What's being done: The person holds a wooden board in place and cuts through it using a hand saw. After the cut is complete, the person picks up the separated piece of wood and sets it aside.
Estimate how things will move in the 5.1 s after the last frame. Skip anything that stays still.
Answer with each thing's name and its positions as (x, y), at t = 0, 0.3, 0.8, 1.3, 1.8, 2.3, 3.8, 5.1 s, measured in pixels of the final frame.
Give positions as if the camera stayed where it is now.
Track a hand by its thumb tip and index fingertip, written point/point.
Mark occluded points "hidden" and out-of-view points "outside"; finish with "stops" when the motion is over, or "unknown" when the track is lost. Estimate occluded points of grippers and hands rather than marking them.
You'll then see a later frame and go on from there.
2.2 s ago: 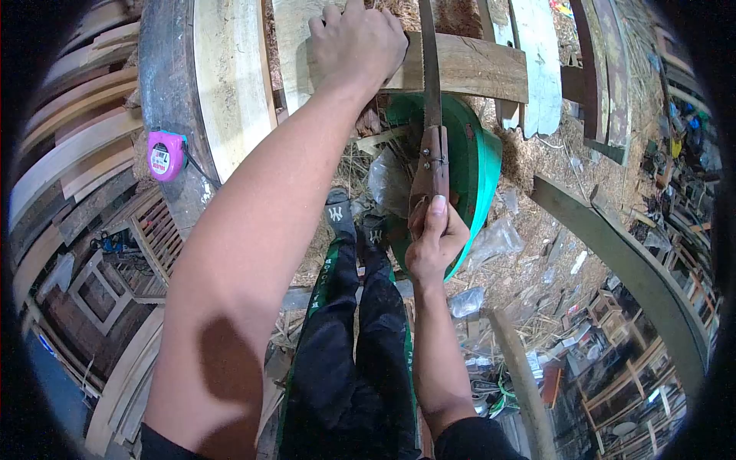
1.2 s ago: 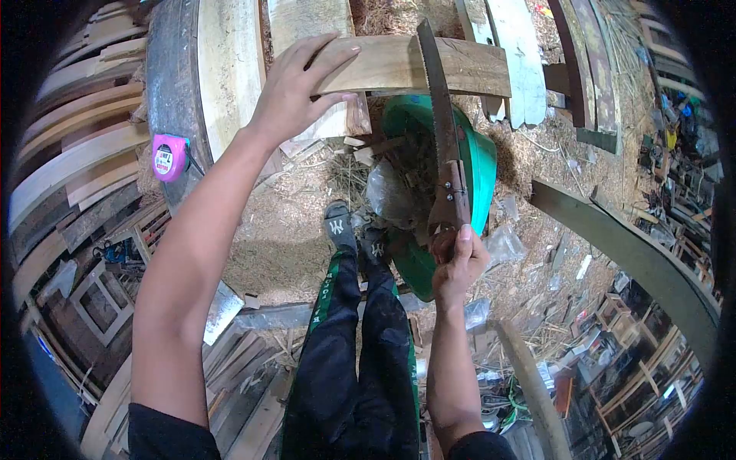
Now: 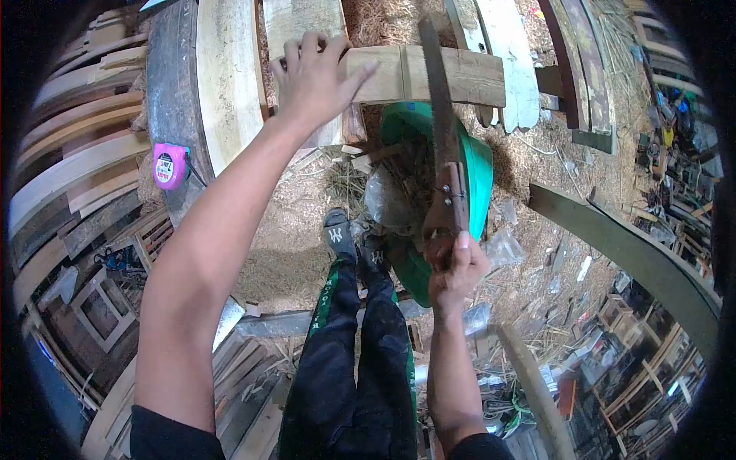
hand saw with wooden handle: (449, 163) (421, 136) (413, 142) (413, 119) (412, 117) (412, 127) (423, 140) outside
short wooden board: (398, 74) (395, 74) (393, 74) (392, 75) (390, 71) (396, 73) (391, 54) (396, 56)
left hand: (372, 71)/(345, 44) (341, 33)/(326, 30) (345, 27)/(316, 9) (334, 35)/(319, 7) (336, 20)/(320, 9) (339, 26)/(323, 6) (330, 24)/(318, 13) (323, 34)/(320, 10)
right hand: (466, 234)/(442, 252) (439, 202)/(418, 222) (417, 201)/(405, 228) (418, 168)/(403, 199) (413, 170)/(402, 204) (413, 182)/(403, 210) (424, 190)/(417, 216) (472, 2)/(485, 14)

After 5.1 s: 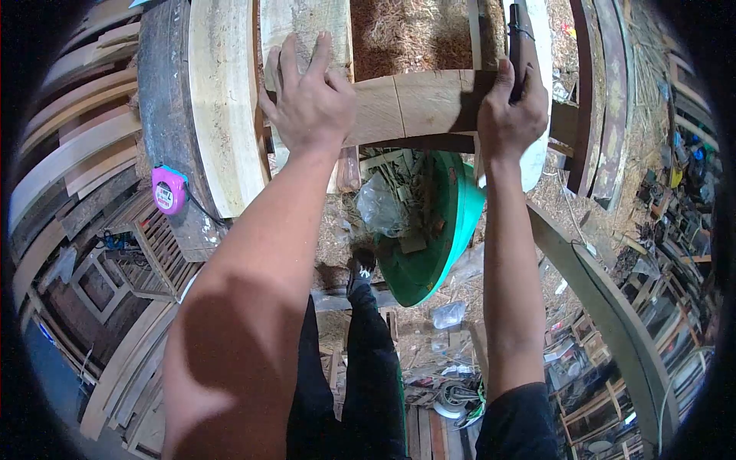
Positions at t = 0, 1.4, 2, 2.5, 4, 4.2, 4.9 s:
hand saw with wooden handle: (520, 23) (504, 16) (507, 20) (504, 36) (507, 43) (508, 48) (511, 49)
left hand: (325, 70)/(324, 37) (343, 66)/(329, 34) (342, 71)/(335, 39) (350, 70)/(331, 37) (344, 68)/(324, 39) unknown
right hand: (502, 60)/(514, 70) (486, 60)/(500, 71) (485, 60)/(499, 67) (487, 60)/(499, 64) stops

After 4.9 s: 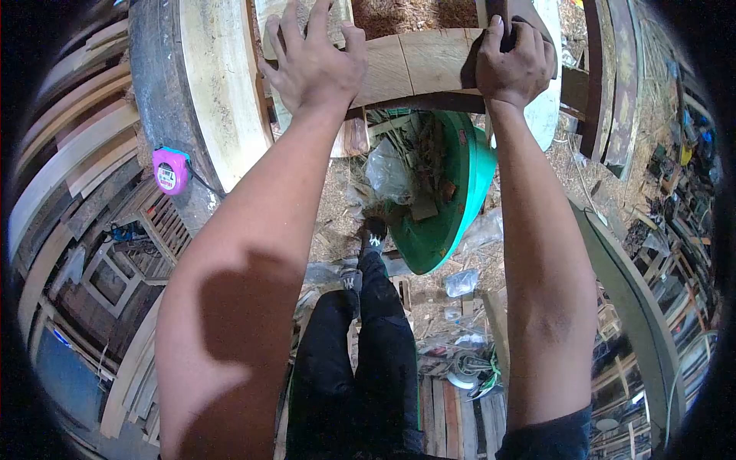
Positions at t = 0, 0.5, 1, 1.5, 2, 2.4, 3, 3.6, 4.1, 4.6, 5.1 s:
hand saw with wooden handle: (517, 9) (522, 15) (517, 5) (530, 33) (521, 22) (558, 45) (449, 150) (434, 159) (431, 163) (436, 144) (432, 179)
short wooden board: (408, 63) (409, 64) (409, 62) (415, 70) (413, 71) (418, 76) (422, 86) (422, 88) stops
left hand: (344, 30)/(322, 2) (342, 27)/(322, 6) (346, 26)/outside (348, 46)/(345, 25) (378, 97)/(364, 36) (386, 106)/(370, 43) (384, 58)/(371, 48) (388, 48)/(373, 51) (395, 50)/(371, 77) (394, 50)/(373, 75) (401, 48)/(373, 73)
right hand: (493, 18)/(510, 21) (494, 18)/(512, 22) (497, 18)/(513, 22) (504, 38)/(524, 39) (505, 36)/(526, 39) (553, 61)/(557, 58) (465, 216)/(449, 230) (439, 222)/(428, 236) (438, 219)/(418, 243) (448, 198)/(426, 230) (437, 232)/(419, 249)

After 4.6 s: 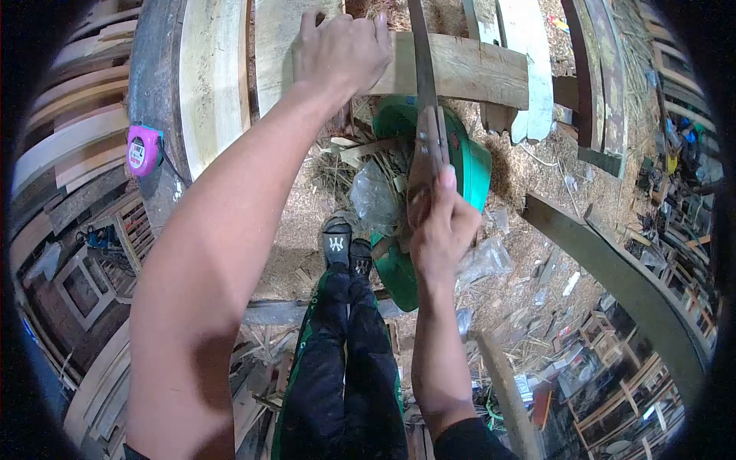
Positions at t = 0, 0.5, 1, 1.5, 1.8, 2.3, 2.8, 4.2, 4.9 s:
hand saw with wooden handle: (429, 109) (426, 169) (435, 156) (432, 152) (430, 98) (426, 154) (433, 105) (436, 114) (434, 131)
left hand: (383, 19)/(361, 54) (390, 14)/(361, 49) (385, 12)/(360, 44) (380, 83)/(379, 20) (375, 87)/(378, 28) (373, 87)/(380, 26) (380, 91)/(378, 25) (387, 93)/(392, 30) (388, 91)/(394, 27)
right hand: (448, 173)/(421, 220) (434, 230)/(412, 258) (436, 240)/(427, 255) (429, 228)/(417, 246) (437, 169)/(421, 200) (421, 225)/(407, 245) (438, 179)/(422, 215) (434, 194)/(415, 226) (431, 207)/(412, 234)

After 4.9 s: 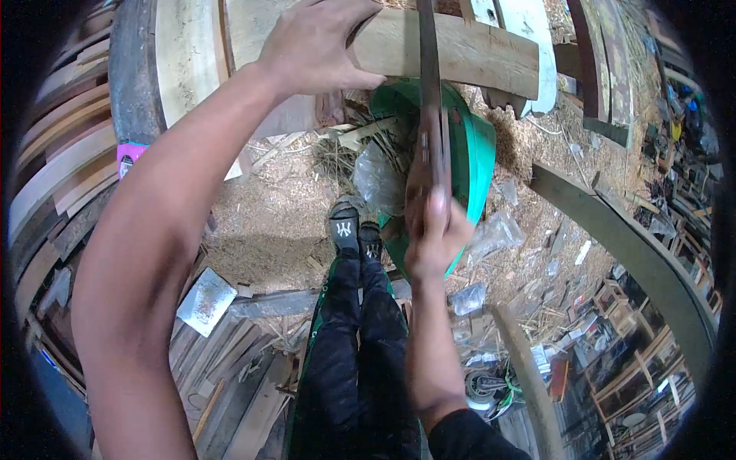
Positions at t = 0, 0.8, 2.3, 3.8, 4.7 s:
hand saw with wooden handle: (432, 110) (429, 75) (441, 121) (440, 122) (439, 127)
short wooden board: (419, 44) (418, 44) (422, 40) (422, 27) (415, 27)
left hand: (378, 73)/(377, 5) (374, 75)/(378, 7) (389, 53)/outside (388, 15)/(362, 0) (379, 12)/(361, 5)
right hand: (436, 192)/(418, 220) (427, 148)/(405, 186) (445, 193)/(426, 225) (447, 192)/(426, 226) (450, 182)/(434, 217)

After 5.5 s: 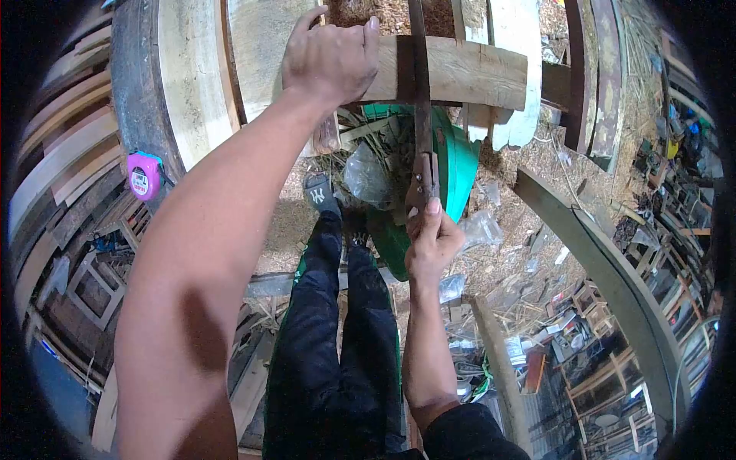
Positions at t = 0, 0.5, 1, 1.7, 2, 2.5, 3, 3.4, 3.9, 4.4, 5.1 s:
hand saw with wooden handle: (424, 147) (423, 122) (416, 164) (421, 136) (421, 138) (417, 155) (417, 176) (418, 166) (423, 118) (418, 157) (426, 167)
left hand: (373, 27)/(357, 57) (382, 28)/(356, 60) (384, 26)/(359, 53) (380, 27)/(353, 54) (378, 25)/(355, 50) (377, 35)/(355, 48) (377, 31)/(357, 57) (380, 30)/(358, 57) (381, 26)/(356, 49) (381, 32)/(357, 55) (369, 24)/(353, 39)
right hand: (430, 202)/(416, 230) (420, 179)/(401, 199) (410, 221)/(396, 245) (417, 191)/(402, 219) (416, 190)/(400, 212) (411, 208)/(399, 229) (412, 228)/(393, 243) (413, 223)/(396, 244) (424, 172)/(400, 199) (414, 211)/(401, 236) (423, 213)/(408, 236)

